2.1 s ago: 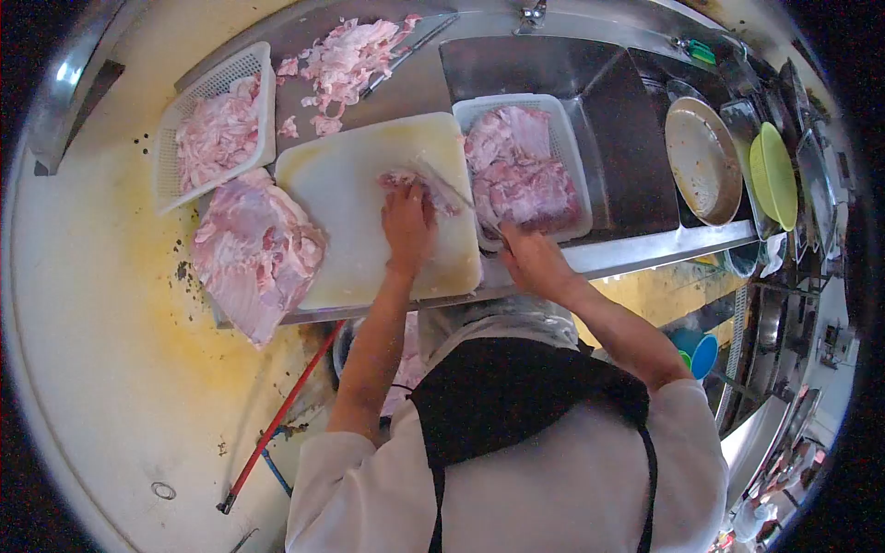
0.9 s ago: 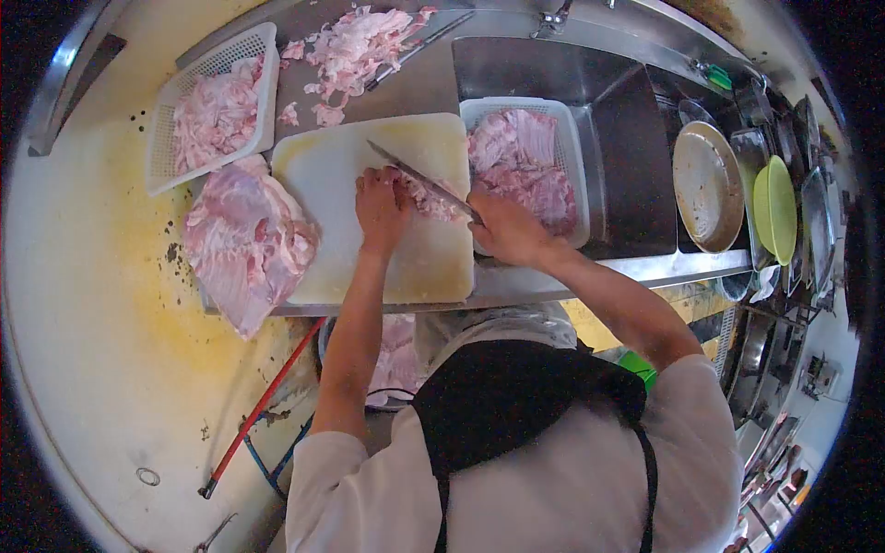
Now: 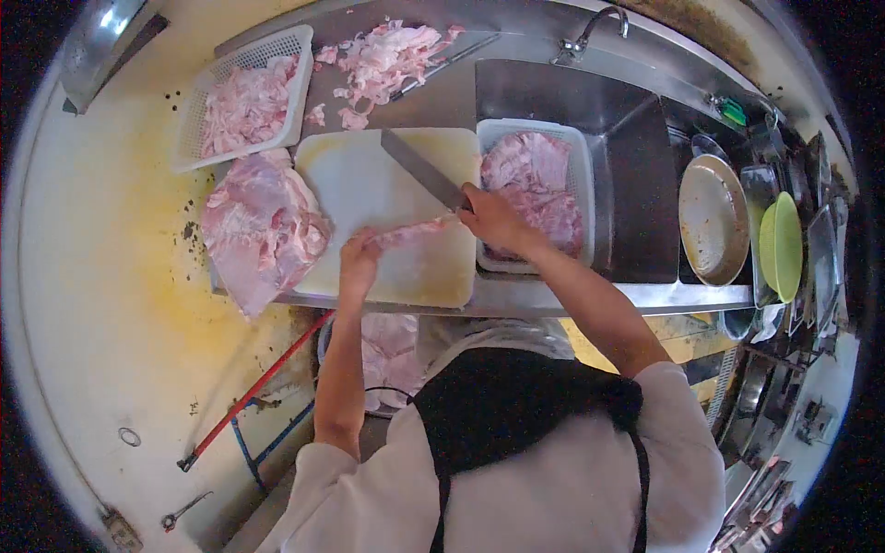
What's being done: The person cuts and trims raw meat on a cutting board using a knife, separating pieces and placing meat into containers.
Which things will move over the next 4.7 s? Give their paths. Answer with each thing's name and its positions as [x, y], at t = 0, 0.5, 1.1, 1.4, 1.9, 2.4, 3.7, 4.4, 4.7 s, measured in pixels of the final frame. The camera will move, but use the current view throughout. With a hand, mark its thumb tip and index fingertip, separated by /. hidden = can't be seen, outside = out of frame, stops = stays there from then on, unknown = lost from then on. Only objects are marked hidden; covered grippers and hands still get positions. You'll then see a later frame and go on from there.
steel cleaver with dark handle: [429, 176] [439, 163] [533, 201] [537, 219] [468, 246] [475, 237] [603, 294] [644, 460] [634, 485]
fatty piece of raw meat: [408, 234] [321, 179] [442, 195] hidden hidden hidden hidden hidden hidden
thin strip of raw meat: hidden hidden hidden hidden hidden hidden [466, 238] [619, 449] [619, 471]
left hand: [381, 244]/[380, 237] [327, 184]/[329, 178] [426, 187]/[423, 176] [420, 149]/[419, 144] [255, 136]/[251, 128] [288, 102]/[289, 103] [484, 232]/[480, 225] [621, 449]/[619, 444] [621, 470]/[620, 467]
right hand: [460, 214]/[468, 198] [459, 216]/[466, 205] [525, 256]/[528, 253] [531, 274]/[534, 267] [488, 298]/[494, 281] [480, 293]/[493, 284] [570, 343]/[573, 327] [605, 481]/[609, 471] [601, 496]/[604, 487]

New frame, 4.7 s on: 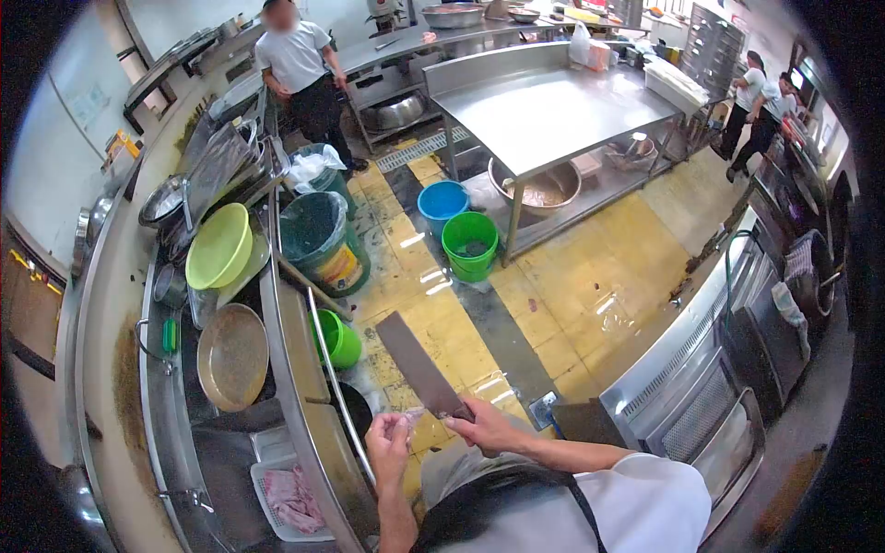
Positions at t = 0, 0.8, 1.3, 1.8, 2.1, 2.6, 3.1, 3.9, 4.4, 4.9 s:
steel cleaver with dark handle: [423, 372] [410, 387] [399, 387] [404, 382] stops
thin strip of raw meat: [409, 418] [386, 424] [373, 424] [380, 427] [383, 428] stops
left hand: [404, 419]/[403, 421] [385, 420]/[387, 420] [372, 421]/[373, 421] [378, 422]/[379, 423] [384, 423]/[386, 425] stops
right hand: [445, 422]/[444, 408] [425, 440]/[430, 428] [414, 439]/[421, 429] [418, 437]/[424, 428] [422, 438]/[428, 428] stops

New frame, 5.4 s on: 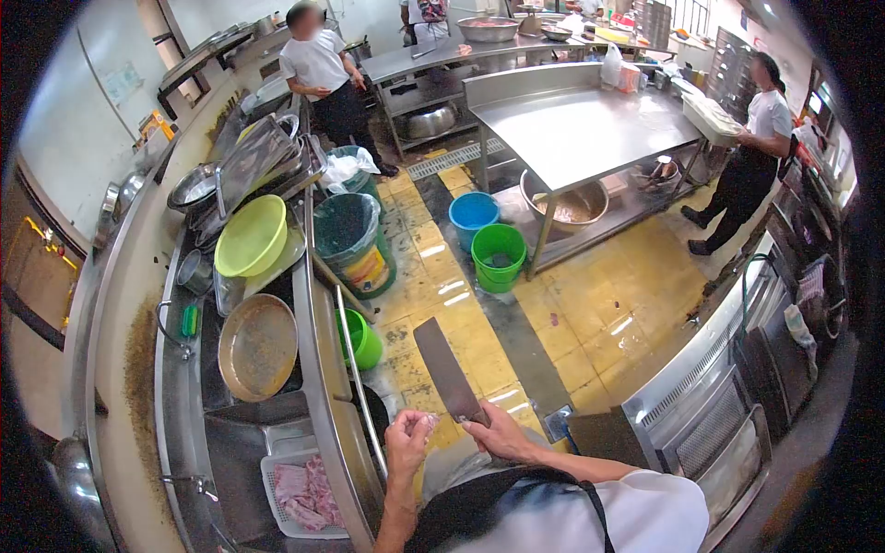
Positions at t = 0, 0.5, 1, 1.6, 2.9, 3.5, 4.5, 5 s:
steel cleaver with dark handle: [449, 375] [452, 365] [414, 401] [337, 529] outside outside outside outside
thin strip of raw meat: [427, 422] [430, 410] [387, 457] outside outside outside outside outside
left hand: [426, 417]/[427, 420] [430, 410]/[422, 406] [370, 465]/[376, 462] outside outside outside outside outside
right hand: [464, 424]/[468, 418] [470, 414]/[470, 406] [451, 431]/[448, 426] [378, 532]/[377, 523] outside outside outside/[374, 552] outside

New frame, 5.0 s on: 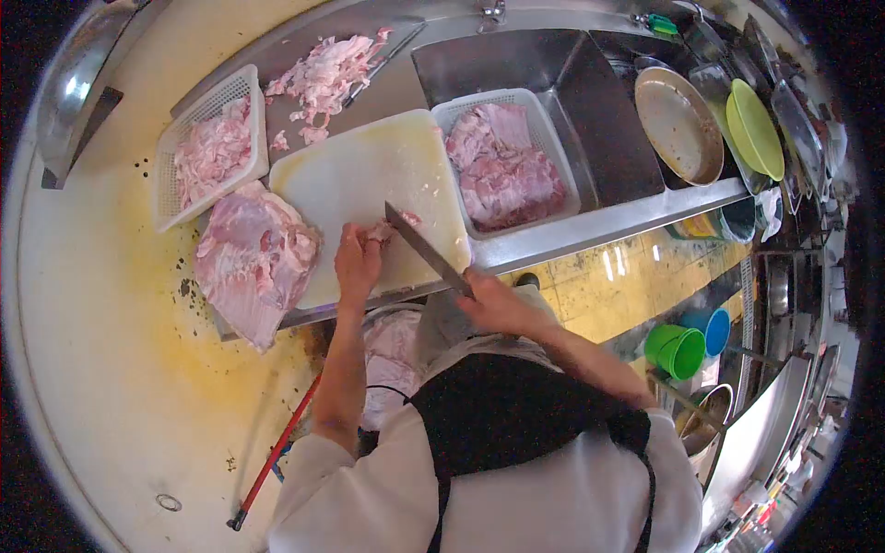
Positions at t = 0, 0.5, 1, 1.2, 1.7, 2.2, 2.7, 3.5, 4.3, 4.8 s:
steel cleaver with dark handle: [429, 252] [419, 253] [455, 253] [472, 238] [499, 239] [467, 251] [465, 238] [420, 210] [481, 252] [522, 236]
thin strip of raw meat: [396, 224] [419, 207] [419, 207] [419, 207] hidden hidden hidden hidden hidden hidden
tapered pink piece of raw meat: hidden hidden hidden hidden hidden [241, 267] [360, 208] [401, 187] [402, 182] [391, 149]
left hand: [379, 239]/[369, 228] [377, 247]/[367, 237] [401, 185]/[397, 183] [383, 170]/[379, 164] [331, 172]/[329, 166] [251, 257]/[250, 245] [322, 174]/[347, 162] [388, 203]/[382, 194] [345, 134]/[339, 121] [384, 141]/[377, 140]
right hand: [459, 297]/[464, 277] [456, 295]/[463, 281] [485, 297]/[486, 281] [502, 294]/[503, 279] [519, 297]/[518, 288] [500, 298]/[504, 278] [495, 289]/[497, 277] [458, 247]/[456, 225] [519, 304]/[521, 284] [537, 295]/[542, 276]

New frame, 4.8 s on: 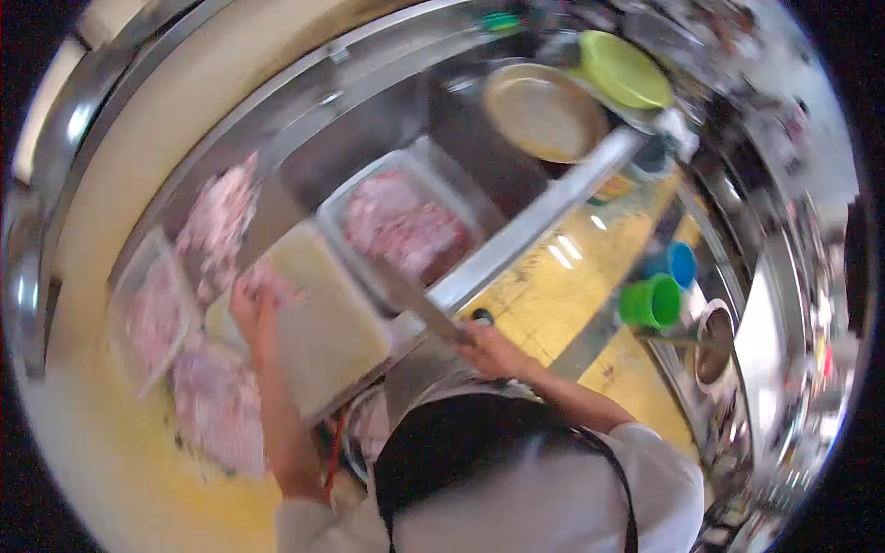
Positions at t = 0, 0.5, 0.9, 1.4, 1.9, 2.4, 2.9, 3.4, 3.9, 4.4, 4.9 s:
steel cleaver with dark handle: [420, 304] [353, 320] [311, 324] [275, 299] [391, 346] [404, 314] [395, 317] [360, 341] [316, 332] [352, 337] [393, 329]
tapered pink piece of raw meat: [274, 286] [311, 311] [311, 312] [292, 301] [307, 313] stops
left hand: [266, 281]/[262, 281] [284, 314]/[282, 313] [286, 319]/[281, 308] [289, 316]/[284, 309] [186, 257]/[187, 264] [214, 259]/[208, 258] [310, 315]/[311, 322] [313, 339]/[309, 341] [319, 330]/[310, 320] [308, 339]/[298, 334] [199, 267]/[196, 261]
right hand: [456, 349]/[455, 330] [394, 359]/[398, 342] [347, 355]/[350, 340] [310, 329]/[304, 307] [438, 368]/[440, 353] [450, 346]/[452, 334] [445, 343]/[443, 328] [413, 358]/[407, 341] [366, 361]/[348, 340] [404, 358]/[394, 340] [434, 372]/[429, 354]

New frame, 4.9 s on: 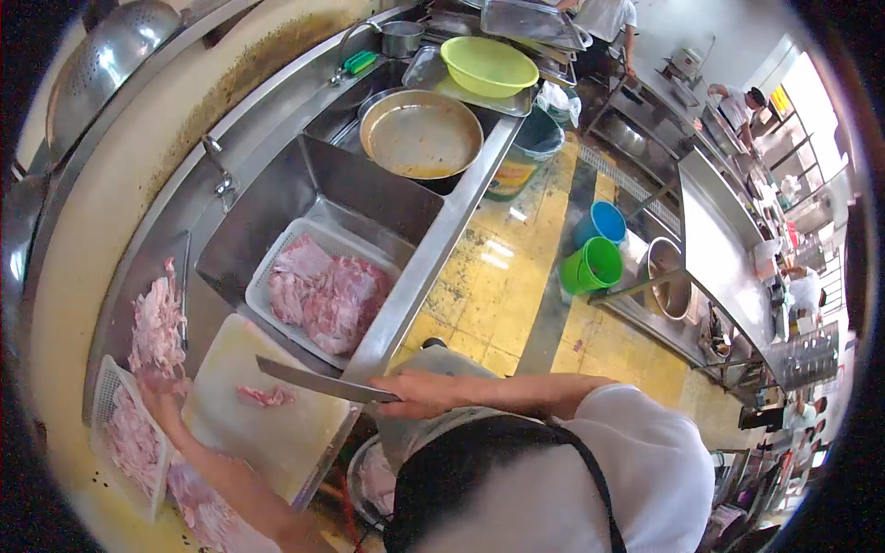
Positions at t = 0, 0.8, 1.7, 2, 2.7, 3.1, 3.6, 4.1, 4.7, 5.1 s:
steel cleaver with dark handle: [332, 386] [541, 324] [589, 331] [595, 326] [792, 389] [791, 395] [790, 395] [786, 390] [776, 377] [761, 362]
left hand: [154, 381]/[150, 377] [507, 325]/[504, 329] [571, 315]/[561, 315] [564, 308]/[555, 308] [602, 310]/[595, 308] [603, 306]/[594, 303] [591, 304]/[583, 300] [593, 310]/[583, 305] [594, 313]/[585, 310] [595, 313]/[587, 311]
right hand: [383, 412]/[373, 397] [555, 380]/[557, 350] [590, 386]/[596, 361] [594, 382]/[600, 358] [768, 370]/[771, 378] [758, 376]/[761, 385] [759, 373]/[756, 379] [751, 364]/[747, 370] [738, 358]/[736, 364] [724, 355]/[724, 358]

